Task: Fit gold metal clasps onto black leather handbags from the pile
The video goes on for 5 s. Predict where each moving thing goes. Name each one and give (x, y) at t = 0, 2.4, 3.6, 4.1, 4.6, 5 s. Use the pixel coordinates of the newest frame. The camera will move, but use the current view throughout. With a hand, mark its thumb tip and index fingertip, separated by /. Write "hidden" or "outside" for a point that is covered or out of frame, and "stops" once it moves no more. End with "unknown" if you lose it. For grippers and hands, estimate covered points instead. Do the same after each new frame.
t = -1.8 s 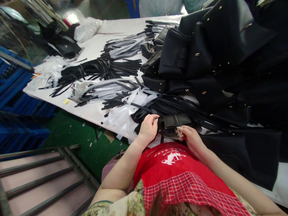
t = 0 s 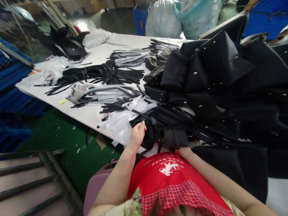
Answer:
black leather handbag with gold clasp: (175, 138) (185, 156) (183, 166) (180, 165) (180, 158) (184, 141)
left hand: (144, 122)/(145, 130) (165, 122)/(166, 121) (171, 109)/(174, 110) (171, 110)/(168, 109) (156, 108)/(154, 111) (145, 122)/(146, 120)
right hand: (172, 146)/(170, 144) (191, 141)/(191, 144) (187, 142)/(187, 140) (184, 140)/(184, 139) (186, 135)/(185, 135) (191, 121)/(184, 124)

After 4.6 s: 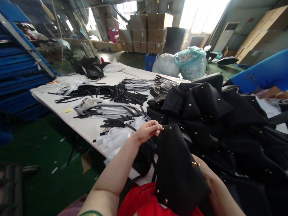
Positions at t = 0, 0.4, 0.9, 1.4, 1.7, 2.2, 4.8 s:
black leather handbag with gold clasp: (178, 171) (181, 158) (245, 141) (260, 87) (221, 104) stops
black leather handbag with gold clasp: (234, 195) (234, 195) (234, 195) (234, 195) (234, 195) (213, 189) hidden
left hand: (160, 127)/(157, 129) (147, 139)/(148, 137) unknown
right hand: (183, 156)/(182, 157) (187, 143)/(181, 146) (219, 124)/(216, 125) (252, 88)/(253, 91) (221, 165)/(228, 166) (223, 197)/(229, 196) unknown

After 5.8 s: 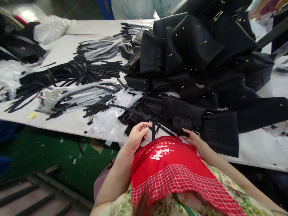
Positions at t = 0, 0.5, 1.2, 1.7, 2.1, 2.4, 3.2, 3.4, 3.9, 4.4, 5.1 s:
black leather handbag with gold clasp: (184, 116) (185, 117) (184, 124) (184, 123) (181, 122) (180, 122) (177, 122) stops
left hand: (150, 128)/(150, 127) (159, 129)/(161, 129) (168, 136)/(165, 140) (169, 137)/(166, 138) (170, 134)/(167, 137) (169, 133)/(168, 136) (168, 134)/(168, 136) (167, 135)/(167, 137) (163, 130)/(163, 132) (167, 132)/(166, 132) (167, 134)/(167, 135)
right hand: (181, 130)/(183, 130) (183, 121)/(178, 120) (181, 127)/(176, 128) (180, 127)/(175, 126) (181, 125)/(175, 124) (179, 124)/(173, 124) (171, 135)/(169, 134) (172, 134)/(168, 133) (166, 128)/(164, 128) (167, 124)/(164, 128) (169, 124)/(163, 127)

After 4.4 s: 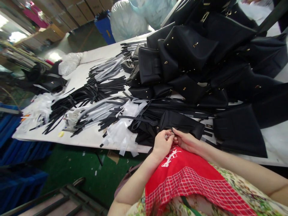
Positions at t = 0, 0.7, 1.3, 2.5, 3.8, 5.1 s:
black leather handbag with gold clasp: (181, 125) (181, 125) (180, 124) (190, 106) (180, 125) (180, 124)
left hand: (173, 136)/(172, 136) (173, 138)/(174, 140) (157, 136)/(154, 137) (151, 138)/(155, 136) (163, 120)/(162, 123) (175, 134)/(175, 136)
right hand: (172, 129)/(170, 133) (175, 128)/(169, 132) (181, 120)/(173, 124) (186, 116)/(187, 115) (183, 135)/(180, 135) (181, 130)/(181, 130)

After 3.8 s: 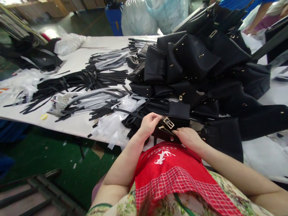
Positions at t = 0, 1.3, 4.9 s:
black leather handbag with gold clasp: (176, 125) (177, 124) outside
left hand: (162, 117)/(160, 120) (170, 133)/(169, 135) unknown
right hand: (176, 135)/(174, 135) (176, 130)/(176, 131) (195, 92)/(192, 94)

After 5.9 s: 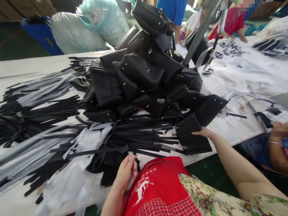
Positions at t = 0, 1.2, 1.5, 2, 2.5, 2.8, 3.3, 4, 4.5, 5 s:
black leather handbag with gold studs: (194, 133) (154, 184) (154, 183) (149, 186) (153, 184) (145, 181) (143, 181) (137, 181) (138, 185) (136, 171)
left hand: (136, 156)/(136, 159) (134, 175)/(131, 170) (132, 175)/(130, 179) (139, 159)/(139, 158) (143, 165)/(145, 167) (145, 156)/(147, 156) (155, 175)/(153, 173) (130, 157)/(131, 157) (138, 157)/(137, 158) (138, 155)/(132, 159)
right hand: (193, 132)/(196, 128) (169, 171)/(160, 165) (167, 173)/(160, 167) (154, 181)/(152, 181) (163, 157)/(159, 147) (156, 166)/(154, 161) (154, 164)/(152, 162) (157, 172)/(152, 165) (154, 176)/(152, 170) (152, 174)/(149, 165)

